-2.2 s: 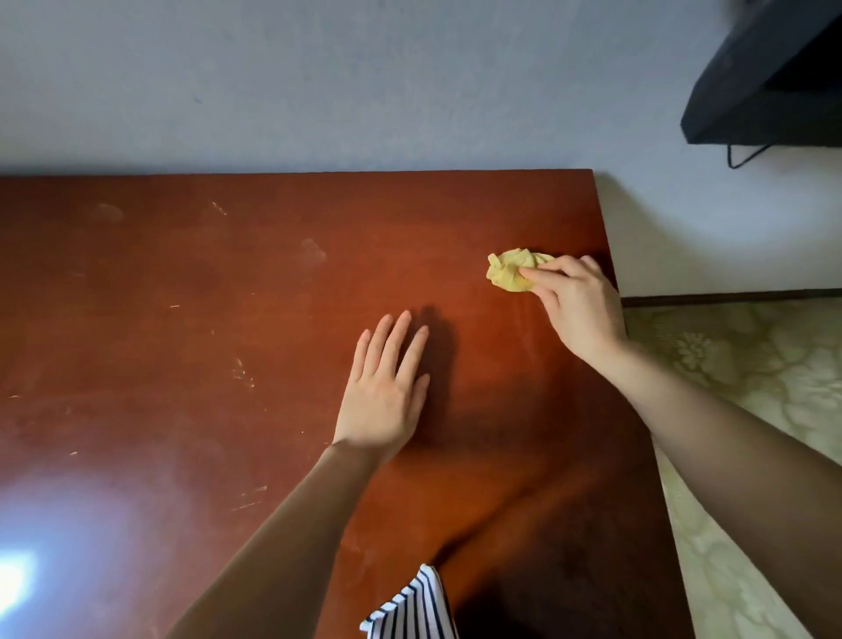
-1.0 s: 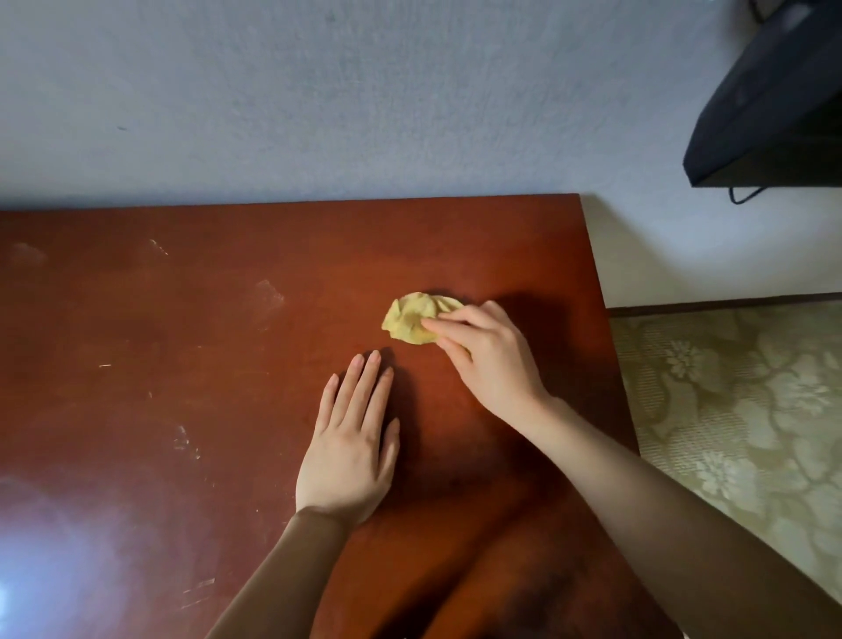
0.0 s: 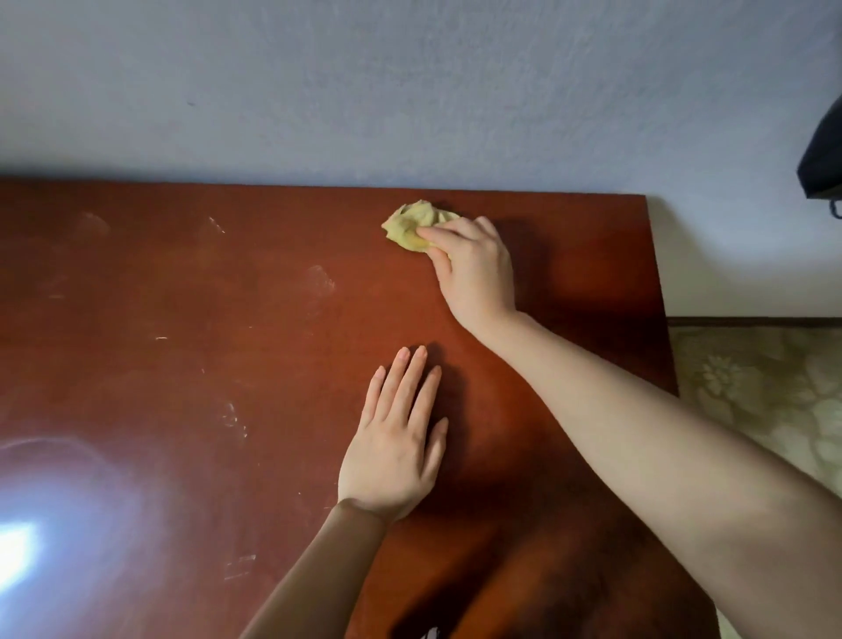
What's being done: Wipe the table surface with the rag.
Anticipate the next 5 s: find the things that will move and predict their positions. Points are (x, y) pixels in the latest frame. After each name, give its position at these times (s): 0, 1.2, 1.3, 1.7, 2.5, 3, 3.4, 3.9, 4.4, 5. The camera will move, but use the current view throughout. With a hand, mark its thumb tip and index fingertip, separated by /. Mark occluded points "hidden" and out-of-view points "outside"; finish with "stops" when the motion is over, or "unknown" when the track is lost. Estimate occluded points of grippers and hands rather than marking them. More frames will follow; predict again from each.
yellow rag: (417, 225) (296, 194) (292, 187) (282, 327) (433, 208) (303, 272) (370, 413) (371, 513) (272, 335) (232, 446)
left hand: (444, 415)/(435, 367) (370, 578)/(350, 443) (366, 573)/(349, 438) (361, 575)/(343, 439) (368, 582)/(349, 442) (359, 582)/(353, 435) (383, 584)/(335, 448) outside/(192, 518) outside/(201, 514) outside/(198, 512)
right hand: (437, 244)/(423, 226) (327, 200)/(309, 182) (327, 199)/(306, 174) (318, 332)/(288, 329) (462, 222)/(447, 202) (344, 287)/(297, 272) (414, 437)/(372, 420) (420, 512)/(371, 517) (306, 343)/(277, 322) (271, 455)/(230, 437)

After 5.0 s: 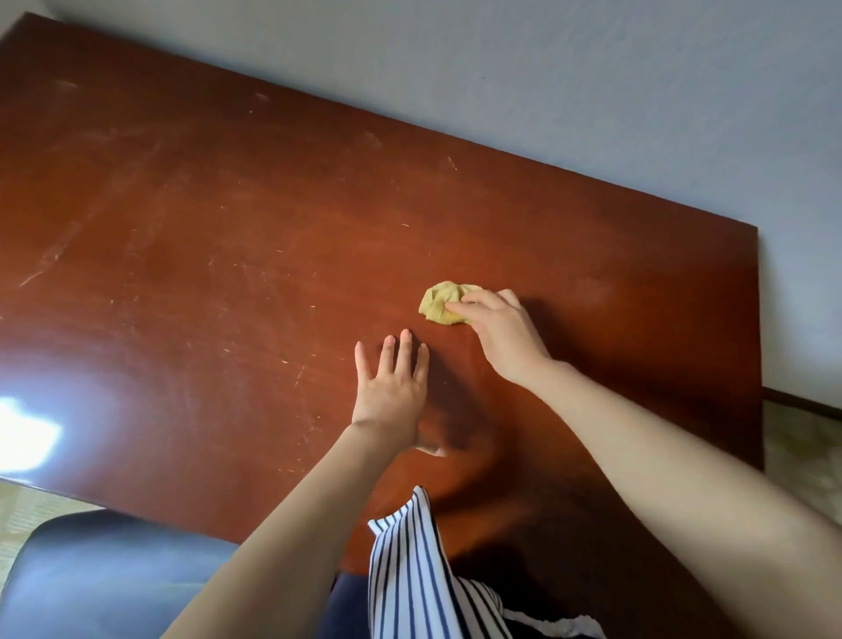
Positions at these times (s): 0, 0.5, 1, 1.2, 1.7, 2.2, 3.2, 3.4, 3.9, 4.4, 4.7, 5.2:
yellow rag: (449, 302) (488, 410) (509, 308) (494, 334) (522, 489) (663, 488) (534, 594) (600, 625) outside (632, 597) (496, 572) (374, 553)
left hand: (447, 447)/(420, 336) (454, 448)/(421, 336) (448, 404)/(429, 339) (450, 438)/(429, 376) (487, 524)/(457, 461) (544, 619)/(494, 521) (505, 631)/(456, 558) (524, 626)/(482, 551) (542, 625)/(519, 551) (525, 628)/(510, 556) (433, 624)/(411, 558) (356, 614)/(315, 560)
right hand: (475, 315)/(449, 296) (528, 436)/(491, 414) (541, 324)/(518, 292) (524, 361)/(501, 327) (557, 516)/(506, 481) (720, 529)/(662, 488) (570, 600)/(526, 603) (627, 632)/(593, 634) outside (670, 594)/(636, 610) (525, 559)/(496, 582) (416, 545)/(374, 556)

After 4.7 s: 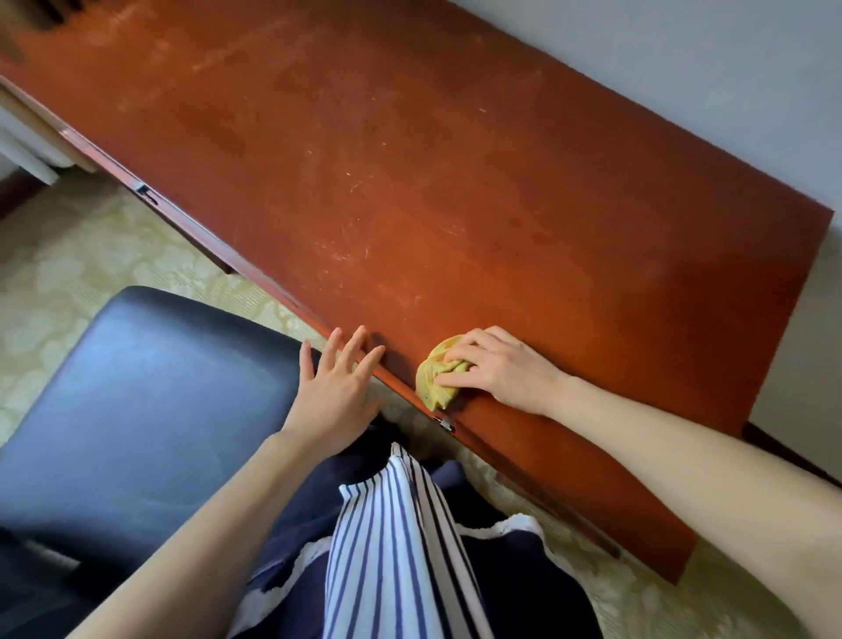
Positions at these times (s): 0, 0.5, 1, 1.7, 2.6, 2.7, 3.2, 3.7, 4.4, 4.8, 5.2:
yellow rag: (445, 370) (353, 313) (456, 340) (446, 199) (418, 353) (426, 345) (446, 313) (491, 276) (459, 308) (483, 178) (447, 193)
left hand: (380, 390)/(380, 335) (325, 358)/(308, 306) (395, 363)/(366, 271) (360, 330)/(372, 262) (412, 328)/(407, 309) (423, 326)/(417, 321) (422, 283)/(434, 274) (428, 290)/(448, 292) (378, 309)/(400, 294) (381, 297)/(406, 269) (387, 273)/(411, 253)
right hand: (473, 372)/(442, 375) (388, 323)/(353, 314) (491, 361)/(462, 341) (466, 214)/(451, 188) (432, 342)/(414, 346) (438, 334)/(419, 333) (450, 340)/(445, 322) (522, 304)/(520, 291) (468, 336)/(454, 316) (483, 195)/(483, 178) (438, 214)/(437, 193)

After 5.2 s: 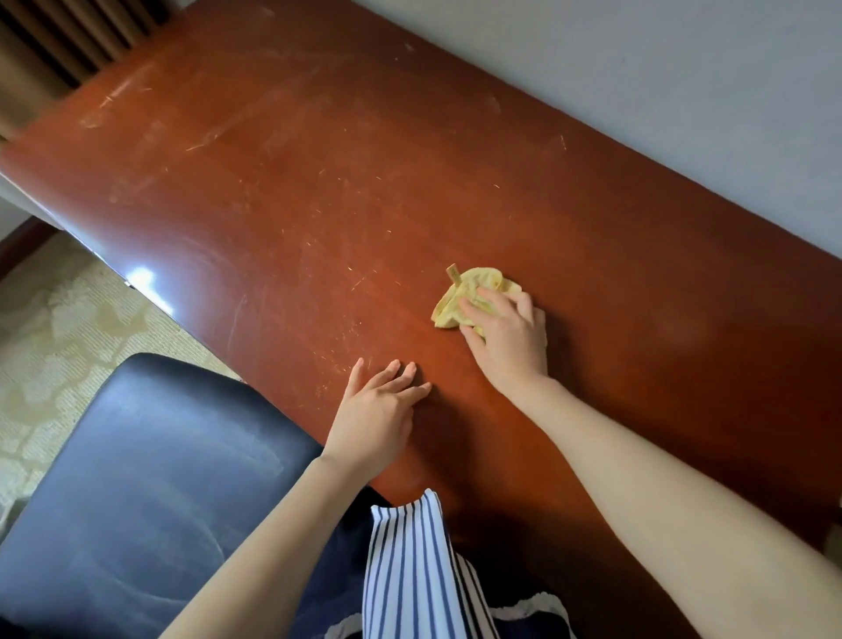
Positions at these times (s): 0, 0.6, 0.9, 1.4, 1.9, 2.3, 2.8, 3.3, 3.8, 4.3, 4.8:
yellow rag: (475, 298) (533, 422) (574, 320) (574, 182) (501, 228) (578, 244) (567, 127) (522, 282) (659, 200) (527, 168) (566, 298)
left hand: (406, 399)/(432, 371) (472, 355)/(469, 309) (486, 322)/(481, 289) (479, 306)/(472, 269) (476, 296)/(469, 257) stops
right hand: (464, 323)/(463, 296) (562, 446)/(524, 432) (589, 351)/(568, 321) (574, 195)/(568, 179) (501, 258)/(487, 233) (595, 271)/(568, 247) (565, 138)/(563, 120) (530, 309)/(511, 286) (658, 217)/(657, 200) (523, 179)/(514, 166) (580, 314)/(561, 302)

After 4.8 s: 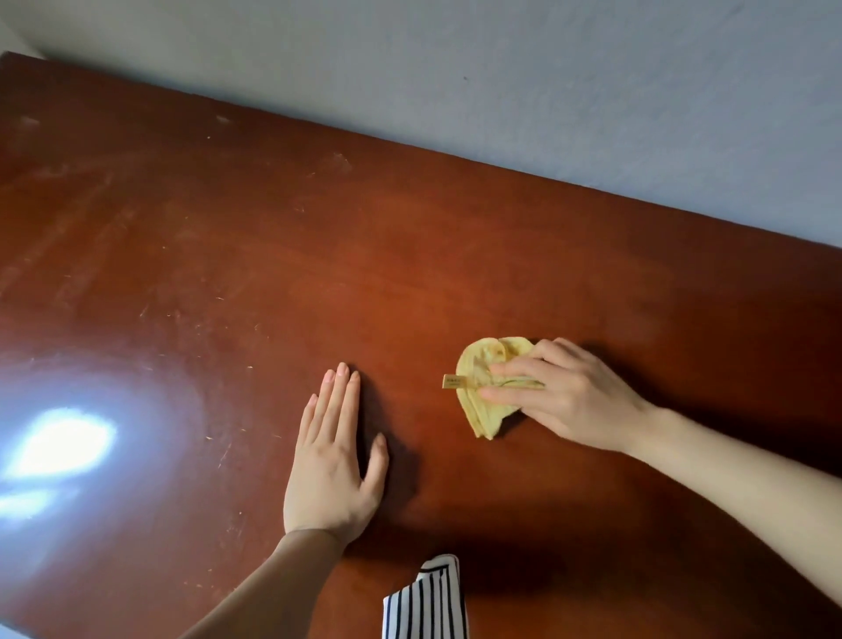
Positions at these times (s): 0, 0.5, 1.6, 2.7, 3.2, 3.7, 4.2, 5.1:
yellow rag: (493, 379) (536, 182) (567, 342) (482, 444) (568, 376) (438, 322) (245, 550) (308, 407)
left hand: (381, 429)/(355, 367) (385, 426)/(360, 366) (380, 426)/(355, 367) (401, 438)/(355, 366) (416, 531)/(385, 450) outside/(230, 586) outside/(116, 593) outside/(132, 583)
right hand: (516, 394)/(488, 387) (539, 192)/(535, 176) (585, 367)/(561, 348) (489, 472)/(470, 453) (594, 403)/(566, 383) (435, 340)/(435, 323) (251, 585)/(237, 559) (321, 422)/(309, 402)

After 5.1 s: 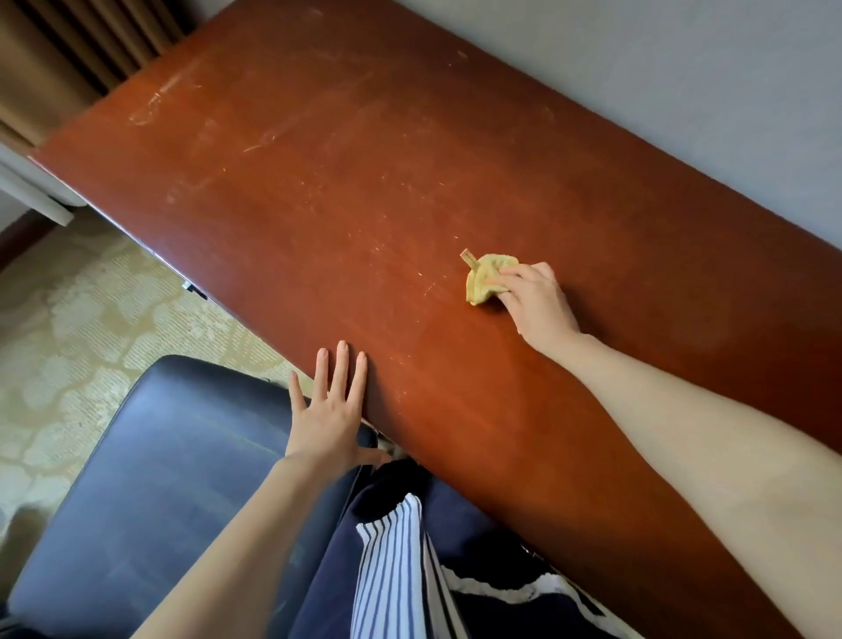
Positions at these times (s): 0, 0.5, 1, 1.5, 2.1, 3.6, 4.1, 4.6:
yellow rag: (492, 277) (393, 322) (443, 453) (371, 403) (316, 363) (385, 299) (453, 393) (542, 288)
left hand: (393, 452)/(357, 348) (369, 424)/(331, 357) (360, 429)/(327, 367) (314, 443)/(277, 387) (308, 415)/(258, 365) (391, 416)/(331, 334) (405, 388)/(339, 324) (461, 340)/(354, 304)
right hand: (502, 289)/(491, 275) (395, 345)/(379, 325) (482, 471)/(440, 473) (407, 398)/(373, 412) (334, 368)/(307, 366) (395, 306)/(372, 297) (477, 413)/(447, 398) (550, 310)/(540, 289)

